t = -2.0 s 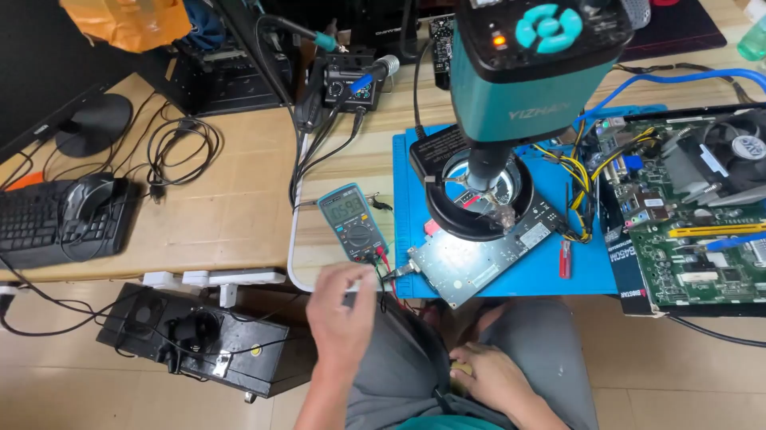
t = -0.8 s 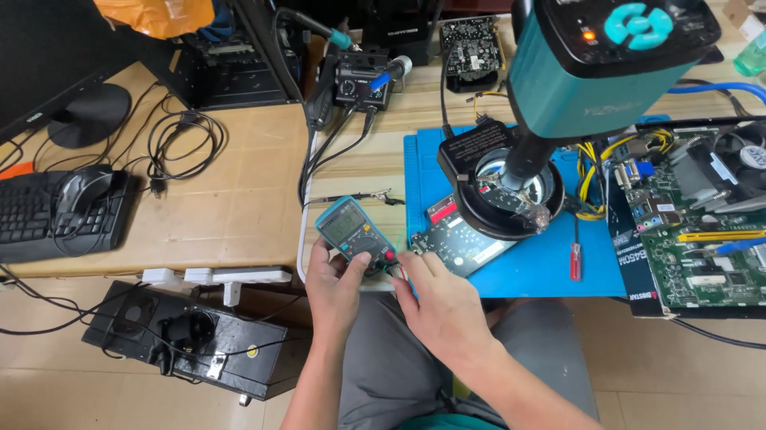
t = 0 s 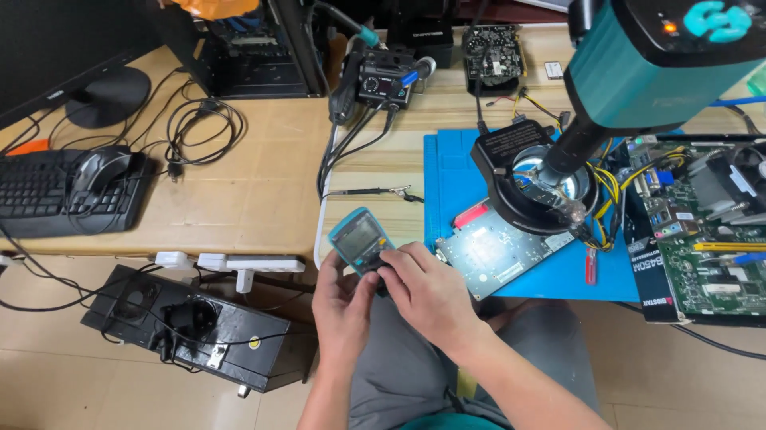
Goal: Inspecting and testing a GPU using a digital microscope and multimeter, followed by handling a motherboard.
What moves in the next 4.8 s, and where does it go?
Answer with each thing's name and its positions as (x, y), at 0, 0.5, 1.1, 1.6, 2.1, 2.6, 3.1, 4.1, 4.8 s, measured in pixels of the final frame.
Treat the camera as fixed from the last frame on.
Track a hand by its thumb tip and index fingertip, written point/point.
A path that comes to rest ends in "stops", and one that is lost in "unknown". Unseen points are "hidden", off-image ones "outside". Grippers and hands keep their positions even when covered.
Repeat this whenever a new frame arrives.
teal digital multimeter: (365, 246) (356, 258) (347, 300) (309, 300) (186, 325) (312, 319) (388, 341) (377, 358) (405, 381)
green wire with alligator clips: (412, 198) (412, 198) (412, 198) (412, 198) (412, 198) (412, 198) (412, 198) (389, 262) (391, 265)
black multimeter probe: (357, 191) (357, 191) (357, 191) (357, 191) (337, 289) (338, 304) (358, 313) (405, 335) (418, 337)
red multimeter lead: hidden hidden (397, 340) (383, 397) (373, 350) (404, 316) (439, 359) (415, 375) hidden
left hand: (372, 273)/(352, 242) (367, 288)/(343, 256) (354, 324)/(352, 303) (293, 317)/(332, 294) (192, 344)/(228, 307) (296, 323)/(317, 305) (380, 343)/(375, 346) (358, 354)/(405, 326) (391, 386)/(404, 383)
right hand: (386, 270)/(384, 254) (376, 272)/(384, 281) (382, 343)/(386, 302) (405, 391)/(404, 390) (454, 369)/(442, 368) (440, 361)/(450, 369) (446, 381)/(438, 376) (417, 329)/(422, 328) (433, 330)/(434, 326)

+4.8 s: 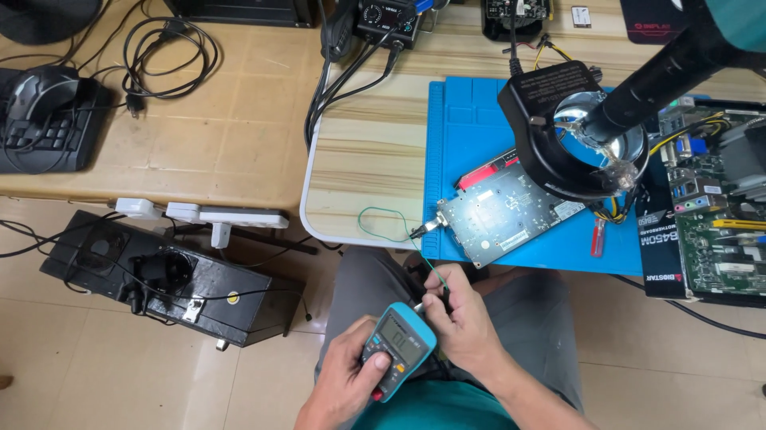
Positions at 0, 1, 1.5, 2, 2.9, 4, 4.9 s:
teal digital multimeter: (396, 349) (455, 341) (490, 318) (507, 313) (498, 314) (530, 364) (533, 361)
green wire with alligator clips: (385, 225) (378, 214) (365, 205) (366, 202) (396, 226) (393, 150) (446, 61)
red multimeter lead: hidden hidden (482, 362) (505, 358) (493, 361) (481, 362) (497, 371)
left hand: (382, 354)/(394, 348) (448, 354)/(437, 304) (427, 236)/(414, 219) (436, 221)/(432, 231) (403, 190)/(403, 204) (379, 167)/(375, 175) (419, 145)/(413, 108)
right hand: (427, 296)/(428, 291) (451, 343)/(420, 312) (487, 311)/(467, 281) (506, 308)/(485, 254) (486, 311)/(477, 268) (534, 349)/(518, 331) (542, 352)/(528, 340)

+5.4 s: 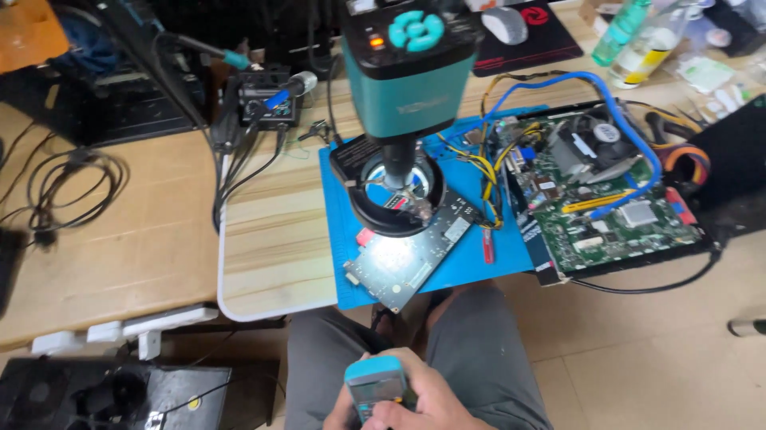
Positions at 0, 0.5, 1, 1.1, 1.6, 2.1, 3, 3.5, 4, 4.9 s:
teal digital multimeter: (378, 392) (296, 275) (285, 202) (283, 195) (306, 206) stops
bare graphics card: (409, 251) (409, 251) (409, 251) (409, 251) (409, 251) (409, 251) (409, 251) (409, 251) (409, 251) (402, 237)
red multimeter lead: (408, 378) (364, 359) (312, 268) stops
left hand: (359, 360)/(373, 370) (291, 288)/(308, 287) (280, 200)/(272, 229) (278, 194)/(271, 217) (295, 220)/(262, 203) (365, 352)/(354, 318) (372, 369)/(345, 336) (399, 379)/(397, 354) (429, 302)/(380, 235) (412, 287)/(365, 223)
right hand: (380, 391)/(366, 362) (424, 379)/(413, 365) (431, 371)/(422, 365) (431, 372)/(422, 366) (433, 369)/(424, 362) (427, 369)/(419, 362) (439, 375)/(430, 367) (451, 379)/(445, 371) (460, 379)/(454, 372) (487, 278)/(476, 260)

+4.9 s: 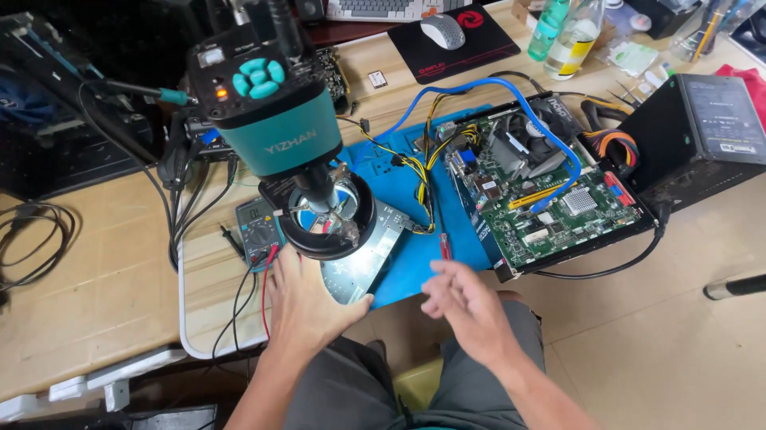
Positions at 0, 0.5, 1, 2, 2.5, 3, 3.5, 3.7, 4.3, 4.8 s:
bare graphics card: (359, 253) (344, 265) (338, 266) (343, 261) (346, 256) (344, 265) (343, 280) (342, 280) (343, 279) (348, 285)
yellow and black power cable: (421, 182) (407, 180) (406, 177) (404, 181) (419, 171) (423, 192) stops
blue USB cable: (479, 82) (479, 82) (479, 82) (479, 82) (479, 82) (479, 82) (503, 75) (500, 77) (510, 93) (472, 96)
left hand: (370, 303)/(316, 246) (365, 301)/(307, 247) (390, 260)/(326, 203) (391, 236)/(355, 211) (380, 229)/(351, 208) (384, 280)/(341, 201) (384, 313)/(348, 215) (376, 310)/(349, 214) (378, 306)/(355, 220) (392, 317)/(353, 237)
right hand: (435, 285)/(430, 267) (396, 215)/(394, 226) (393, 209)/(397, 227) (398, 217)/(399, 238) (421, 198)/(421, 215) (409, 228)/(410, 253) (357, 224)/(362, 222) (346, 229)/(353, 223) (352, 233)/(349, 219) (377, 226)/(378, 233)

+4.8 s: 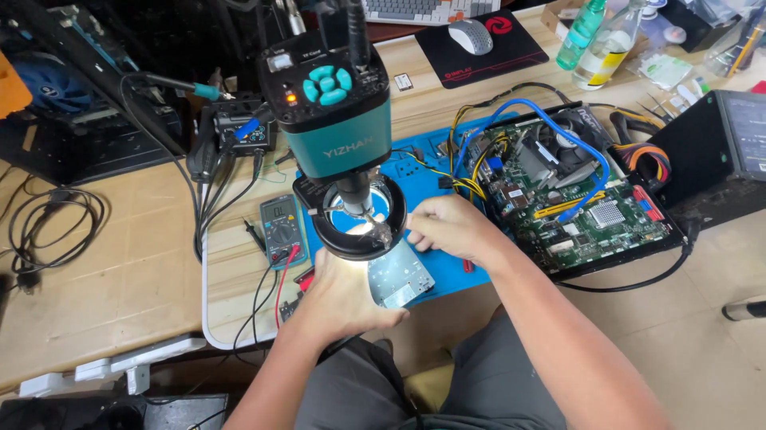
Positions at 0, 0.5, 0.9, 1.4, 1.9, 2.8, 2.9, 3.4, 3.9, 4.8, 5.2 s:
bare graphics card: (377, 282) (345, 280) (359, 289) (376, 284) (392, 306) (345, 314) (342, 311) (355, 262) (354, 236) (358, 225) (358, 225)
riser card with red slot: hidden (347, 275) (362, 277) (361, 274) (422, 328) (454, 311) (448, 314) (466, 301) (445, 332) (451, 375) hidden
yellow and black power cable: (467, 186) (467, 186) (467, 186) (467, 186) (467, 186) (467, 186) (467, 186) (467, 186) (467, 186) (463, 198) (462, 203)
left hand: (422, 316)/(383, 235) (380, 298)/(374, 235) (394, 300)/(392, 252) (351, 338)/(359, 288) (385, 301)/(394, 267) (329, 310)/(337, 298) (325, 306)/(332, 290) (337, 259)/(335, 245) (351, 232)/(342, 206) (461, 312)/(469, 319) (464, 328)/(462, 344)
right hand: (407, 226)/(406, 233) (396, 225)/(388, 231) (400, 252)/(395, 254) (409, 261)/(395, 242) (432, 285)/(433, 258) (451, 271)/(438, 257) (444, 277)/(434, 255) (483, 268)/(456, 236) (455, 307)/(441, 270) (485, 386)/(458, 366) (459, 309)/(456, 323)

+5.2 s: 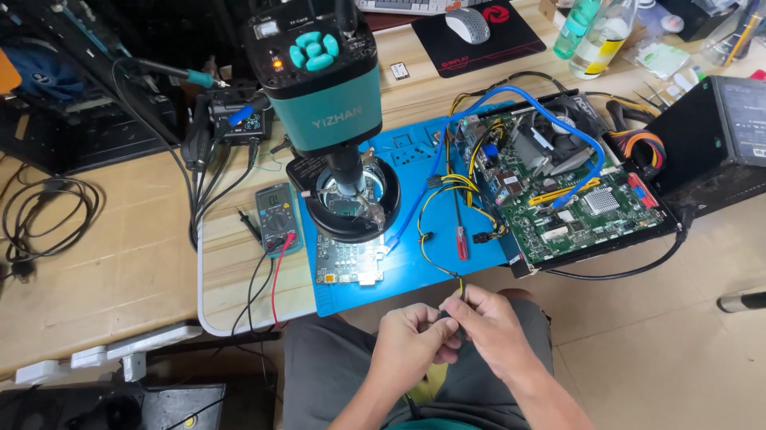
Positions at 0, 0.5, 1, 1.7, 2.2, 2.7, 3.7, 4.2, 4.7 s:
riser card with red slot: hidden hidden hidden (598, 405) outside (730, 113) hidden hidden hidden
left hand: (453, 319)/(451, 335) (448, 323)/(439, 343) (435, 342)/(440, 346) (478, 334)/(494, 299) unknown
right hand: (448, 301)/(446, 314) (444, 302)/(445, 324) (462, 313)/(429, 317) (635, 417)/(607, 380) outside (751, 100)/(745, 95) (554, 386)/(545, 381) (570, 294)/(562, 287) (688, 208)/(680, 204)

